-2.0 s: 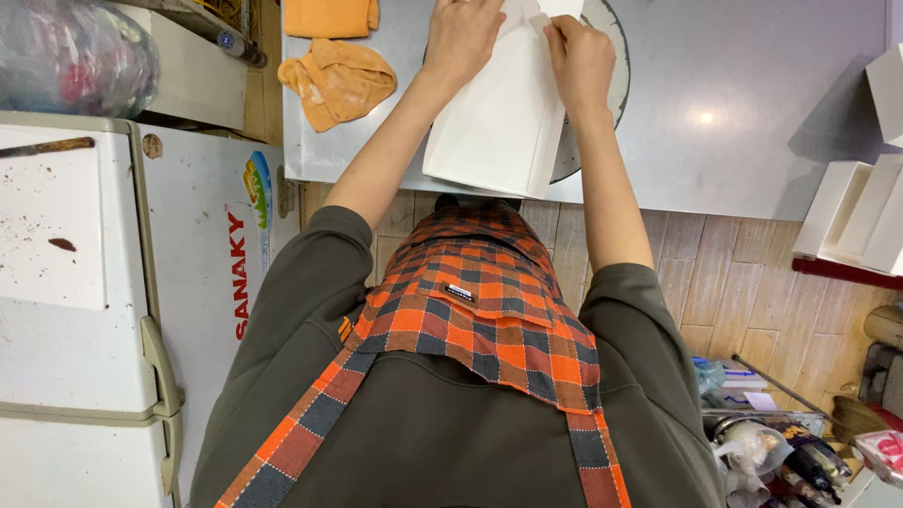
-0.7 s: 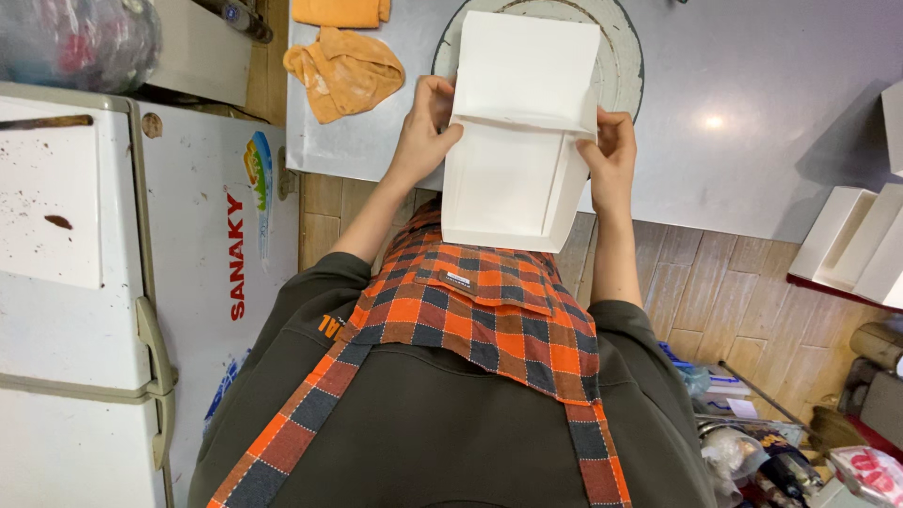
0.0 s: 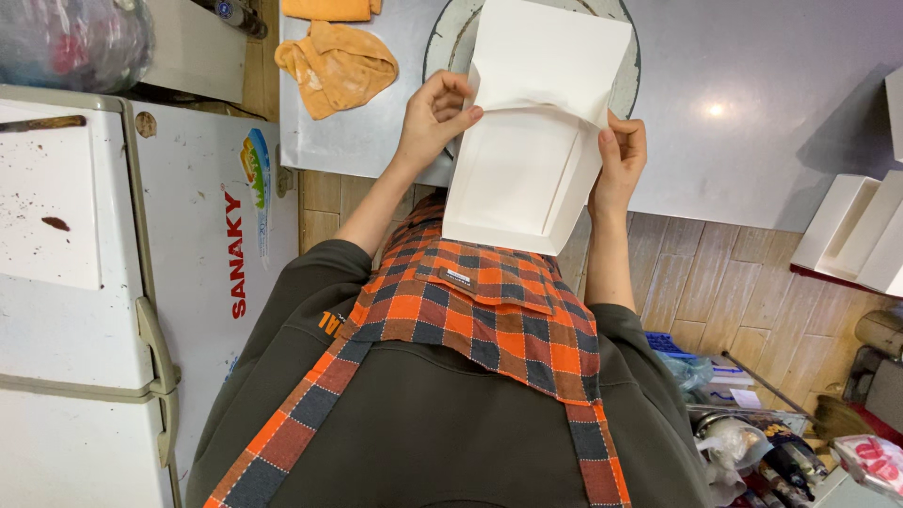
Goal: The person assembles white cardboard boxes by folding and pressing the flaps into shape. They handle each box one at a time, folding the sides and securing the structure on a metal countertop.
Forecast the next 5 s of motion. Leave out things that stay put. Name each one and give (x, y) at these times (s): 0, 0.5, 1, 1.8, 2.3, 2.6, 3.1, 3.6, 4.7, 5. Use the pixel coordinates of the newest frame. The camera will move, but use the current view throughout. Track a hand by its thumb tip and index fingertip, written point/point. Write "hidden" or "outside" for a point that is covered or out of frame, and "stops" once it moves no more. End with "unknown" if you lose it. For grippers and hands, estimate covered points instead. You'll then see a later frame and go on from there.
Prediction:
white cardboard box: (525, 155) (523, 151) (524, 157) (524, 162) (522, 163) (520, 163) (508, 155) (507, 182) (558, 132) (575, 124)
left hand: (481, 113)/(471, 90) (460, 124)/(465, 75) (459, 127)/(474, 105) (490, 98)/(486, 91) (478, 102)/(482, 92) (461, 101)/(471, 83) (461, 77)/(466, 73) (455, 116)/(465, 80) (532, 124)/(546, 95) (549, 168)/(578, 123)
right hand: (604, 127)/(607, 126) (579, 136)/(602, 107) (591, 149)/(598, 131) (598, 112)/(598, 120) (581, 125)/(588, 120) (598, 131)/(593, 113) (597, 116)/(596, 114) (588, 152)/(609, 131) (583, 166)/(571, 132) (597, 159)/(574, 150)

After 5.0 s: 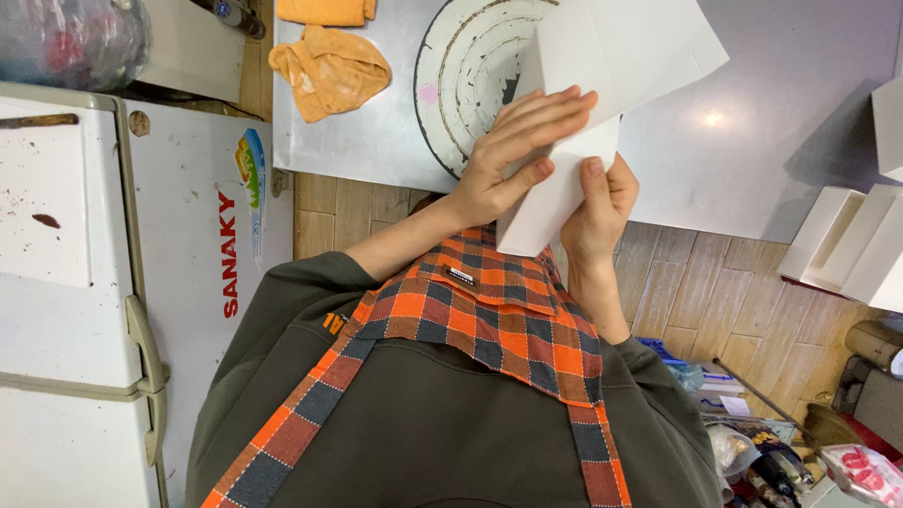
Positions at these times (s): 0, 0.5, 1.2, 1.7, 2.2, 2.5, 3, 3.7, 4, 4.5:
white cardboard box: (578, 124) (579, 135) (577, 132) (529, 149) (515, 170) (514, 173) (512, 174) (515, 171) (520, 170) (513, 173)
left hand: (554, 165)/(582, 122) (561, 183)/(566, 167) (538, 155)/(544, 119) (463, 85)/(472, 78) (491, 96)/(494, 88) (484, 138)/(489, 109) (517, 120)/(512, 102) (514, 208)/(522, 152) (523, 204)/(526, 143) (504, 150)/(503, 132)
right hand: (598, 159)/(576, 150) (604, 177)/(576, 171) (553, 193)/(542, 145) (601, 109)/(637, 55) (583, 121)/(591, 124) (591, 148)/(581, 141) (544, 131)/(543, 108) (551, 124)/(536, 109) (537, 122)/(541, 112) (526, 129)/(543, 109)

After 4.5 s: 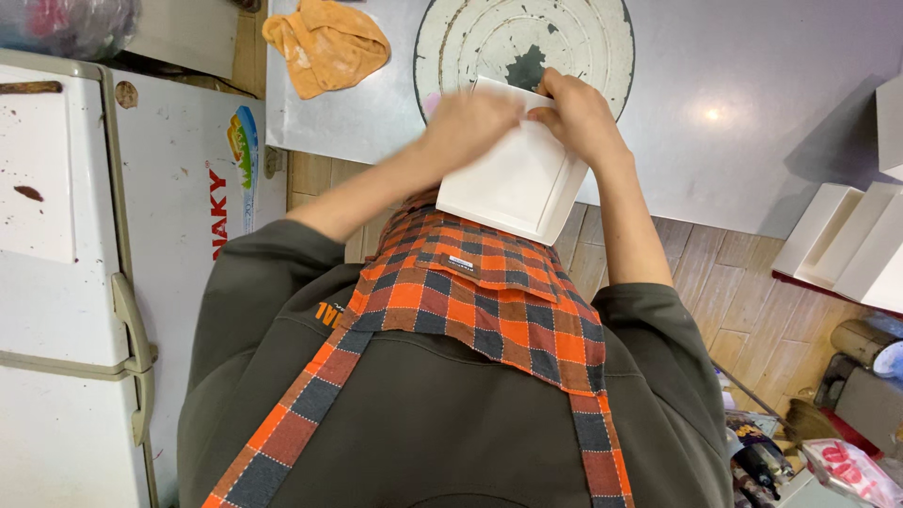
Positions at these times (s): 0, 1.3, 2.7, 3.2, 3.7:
white cardboard box: (514, 161) (507, 160) (479, 92) stops
left hand: (505, 137)/(505, 118) (512, 83)/(518, 81) unknown
right hand: (529, 115)/(546, 94) (571, 108)/(565, 102) (532, 35)/(542, 34) stops

